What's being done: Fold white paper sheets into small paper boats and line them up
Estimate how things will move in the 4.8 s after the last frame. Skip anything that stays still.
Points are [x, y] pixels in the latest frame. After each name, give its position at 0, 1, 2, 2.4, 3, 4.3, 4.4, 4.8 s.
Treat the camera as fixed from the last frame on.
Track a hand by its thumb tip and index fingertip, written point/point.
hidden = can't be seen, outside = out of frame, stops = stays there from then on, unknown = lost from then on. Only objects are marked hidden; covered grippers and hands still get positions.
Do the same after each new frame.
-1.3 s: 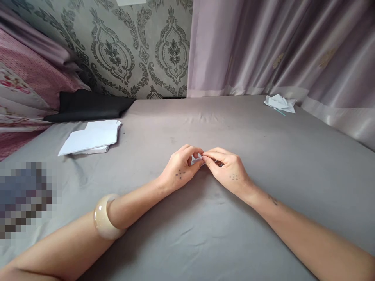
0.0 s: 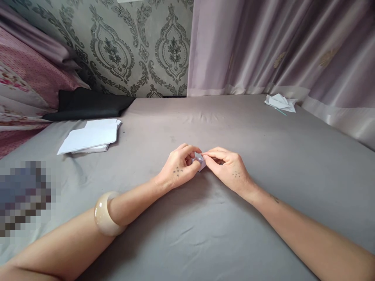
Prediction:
small white paper boat: [199, 161] [200, 163] [202, 155] [199, 153] [205, 150] [199, 157] [201, 156] [202, 155]
left hand: [196, 162]/[202, 157] [195, 168]/[197, 167] [201, 153]/[197, 148] [198, 150]/[192, 137] [200, 151]/[199, 155] [203, 152]/[202, 164] [199, 146]/[201, 162] [202, 151]/[200, 163]
right hand: [206, 157]/[201, 160] [205, 167]/[205, 169] [205, 157]/[203, 159] [204, 155]/[203, 158] [205, 154]/[208, 144] [202, 160]/[202, 169] [202, 159]/[202, 168] [201, 162]/[199, 170]

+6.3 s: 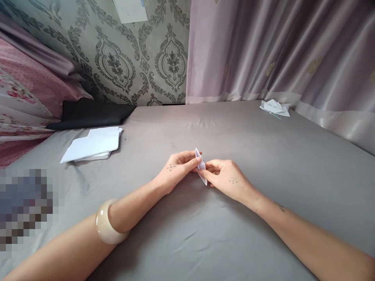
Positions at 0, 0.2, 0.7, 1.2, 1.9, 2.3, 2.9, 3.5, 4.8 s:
small white paper boat: [201, 166] [201, 166] [199, 161] [199, 166] [199, 170] [199, 166] [200, 165] [200, 167] [234, 130]
left hand: [204, 157]/[205, 156] [203, 158]/[205, 155] [201, 164]/[202, 162] [198, 163]/[199, 169] [196, 168]/[193, 174] [197, 169]/[193, 171] [198, 163]/[193, 173] [196, 170]/[194, 175] [195, 151]/[192, 165]
right hand: [199, 169]/[199, 174] [199, 168]/[200, 174] [202, 165]/[202, 173] [204, 165]/[198, 169] [201, 168]/[203, 173] [200, 169]/[205, 166] [200, 167]/[204, 169] [200, 172]/[204, 167] [240, 139]/[236, 141]

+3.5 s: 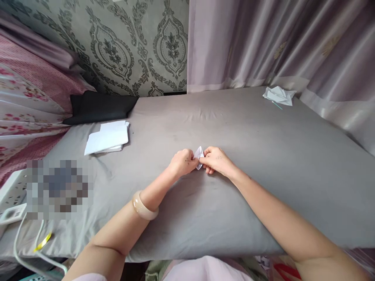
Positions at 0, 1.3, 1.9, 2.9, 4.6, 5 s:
small white paper boat: [199, 158] [232, 124] [253, 114] stops
left hand: [196, 161]/[194, 164] [195, 145]/[192, 156] [196, 147]/[192, 156] stops
right hand: [200, 162]/[203, 157] [237, 133]/[233, 134] [259, 120]/[254, 118] [258, 122]/[254, 117] [258, 115]/[257, 114] [258, 122]/[254, 117]

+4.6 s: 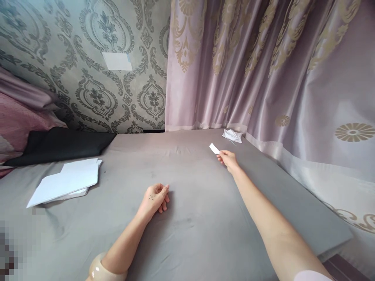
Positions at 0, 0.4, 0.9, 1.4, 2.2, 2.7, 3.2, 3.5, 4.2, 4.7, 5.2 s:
white paper sheet: hidden hidden hidden hidden hidden [80, 172] [77, 175] [82, 172] [123, 171] [176, 188] [175, 189]
left hand: [171, 185]/[168, 193] [171, 185]/[168, 194] [170, 185]/[168, 193] [101, 184]/[103, 186] [88, 180]/[74, 178] [83, 181]/[72, 176] [84, 175]/[76, 173] [82, 176]/[75, 174] [118, 176]/[118, 179] [176, 202]/[177, 190] [160, 194]/[160, 197]
right hand: [219, 151]/[218, 150] [219, 156]/[217, 152] [201, 174]/[200, 174] [195, 178]/[193, 177] [194, 178]/[193, 178] [194, 178]/[193, 178] [193, 178]/[193, 177] [194, 178]/[193, 177] [194, 177]/[192, 178] [194, 178]/[190, 176] [187, 188]/[186, 178]

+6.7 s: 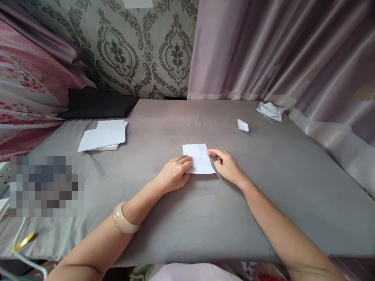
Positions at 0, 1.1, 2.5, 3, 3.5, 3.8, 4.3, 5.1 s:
left hand: [187, 171]/[194, 168] [180, 167]/[194, 154] [185, 161]/[181, 167] [184, 161]/[179, 167] [186, 164]/[190, 163] [191, 166]/[191, 168] [194, 162]/[194, 163] [194, 159]/[192, 161]
right hand: [219, 162]/[207, 152] [209, 156]/[205, 157] [204, 160]/[207, 164] [205, 159]/[209, 164] [205, 159]/[202, 159] [201, 165]/[197, 159] [198, 161]/[194, 163] [207, 153]/[208, 161]

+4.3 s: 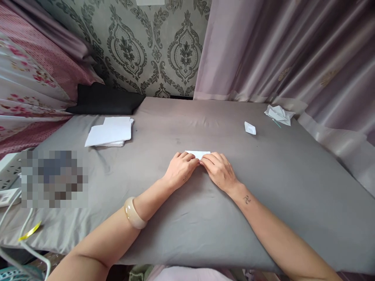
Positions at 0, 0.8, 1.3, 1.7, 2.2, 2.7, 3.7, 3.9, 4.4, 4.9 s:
white paper sheet: [198, 157] [207, 160] [207, 161] [200, 161] [199, 159] [200, 161] [200, 154] stops
left hand: [199, 164]/[199, 164] [200, 160]/[198, 163] [193, 165]/[206, 159] [190, 167]/[198, 161] [190, 164]/[194, 164] [191, 166]/[199, 159] [193, 156]/[191, 161] stops
right hand: [203, 163]/[199, 164] [214, 155]/[214, 163] [213, 154]/[213, 163] [216, 160]/[211, 151] [203, 173]/[199, 163] [202, 172]/[196, 156] [205, 154]/[207, 161] stops

